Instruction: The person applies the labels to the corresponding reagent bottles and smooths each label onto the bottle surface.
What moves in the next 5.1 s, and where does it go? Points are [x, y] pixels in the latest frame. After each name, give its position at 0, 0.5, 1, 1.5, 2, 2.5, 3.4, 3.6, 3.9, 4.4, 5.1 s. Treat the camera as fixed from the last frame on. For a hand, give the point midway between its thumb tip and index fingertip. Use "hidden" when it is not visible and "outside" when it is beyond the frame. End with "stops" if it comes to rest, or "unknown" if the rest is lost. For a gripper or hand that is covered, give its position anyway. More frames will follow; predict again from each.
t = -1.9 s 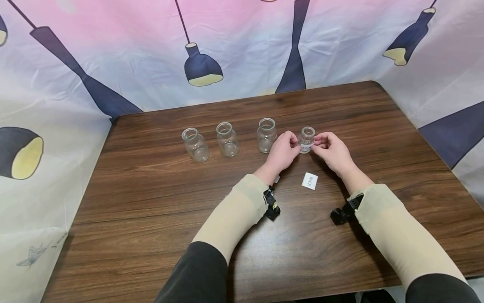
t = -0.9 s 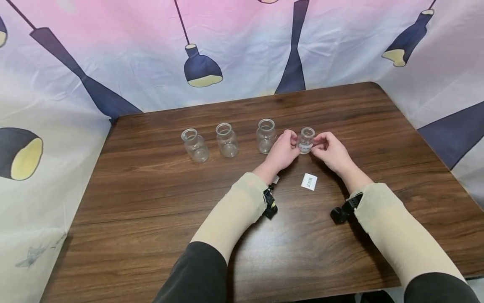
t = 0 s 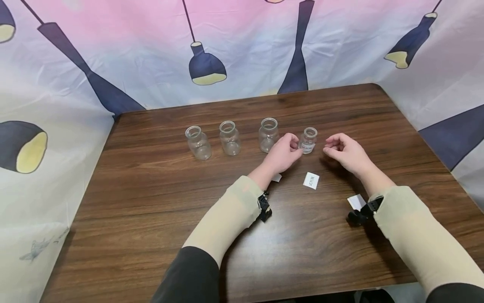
white printed label: [312, 180] [312, 180] [310, 180] [309, 178] [309, 174] [304, 165] [295, 157] [294, 156] [294, 155] [291, 158] [290, 158]
left hand: [295, 146] [294, 151] [294, 153] [292, 154] [291, 154] [292, 156] [284, 155] stops
right hand: [319, 146] [308, 172] [304, 178] [304, 179] [303, 176] [298, 165] [293, 153] [294, 152] [292, 153] stops

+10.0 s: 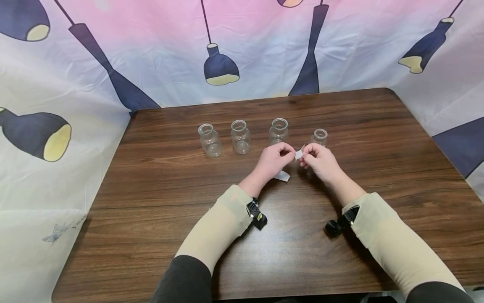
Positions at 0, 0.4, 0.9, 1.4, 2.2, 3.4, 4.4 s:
white printed label: [299, 155] [298, 154] [294, 155] [289, 154] [281, 151] stops
white label backing paper: hidden [303, 151] [300, 155] [299, 157] [299, 158] [282, 177] [283, 179]
left hand: [289, 154] [287, 153] [282, 153] [276, 153] [266, 152] stops
right hand: [298, 157] [300, 156] [300, 157] [301, 157] [301, 161] [284, 178] [285, 159]

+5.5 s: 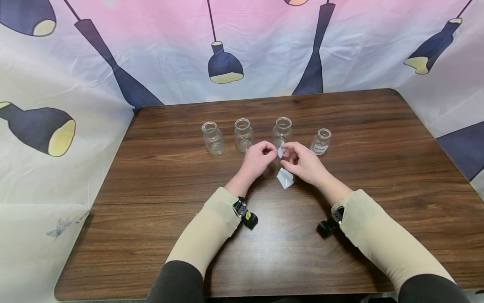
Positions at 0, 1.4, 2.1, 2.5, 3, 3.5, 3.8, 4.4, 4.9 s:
right hand: [277, 155] [278, 155] [280, 155] [283, 151] [285, 152] [285, 150] [284, 149] stops

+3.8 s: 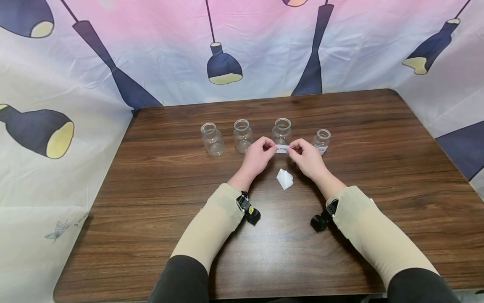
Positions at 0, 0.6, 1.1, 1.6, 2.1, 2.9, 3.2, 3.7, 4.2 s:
right hand: [284, 150] [284, 148] [284, 147] [284, 147] [284, 147] [284, 146] [284, 146] [286, 146] [284, 139]

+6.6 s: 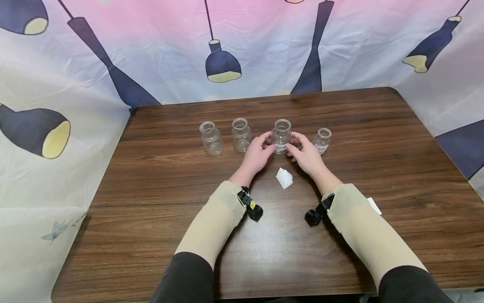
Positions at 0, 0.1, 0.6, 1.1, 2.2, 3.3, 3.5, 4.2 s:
left hand: [268, 138] [267, 138] [266, 142] [262, 146] [259, 151] stops
right hand: [283, 139] [283, 139] [284, 145] [289, 151] [323, 167] [355, 183] [357, 188] [357, 190]

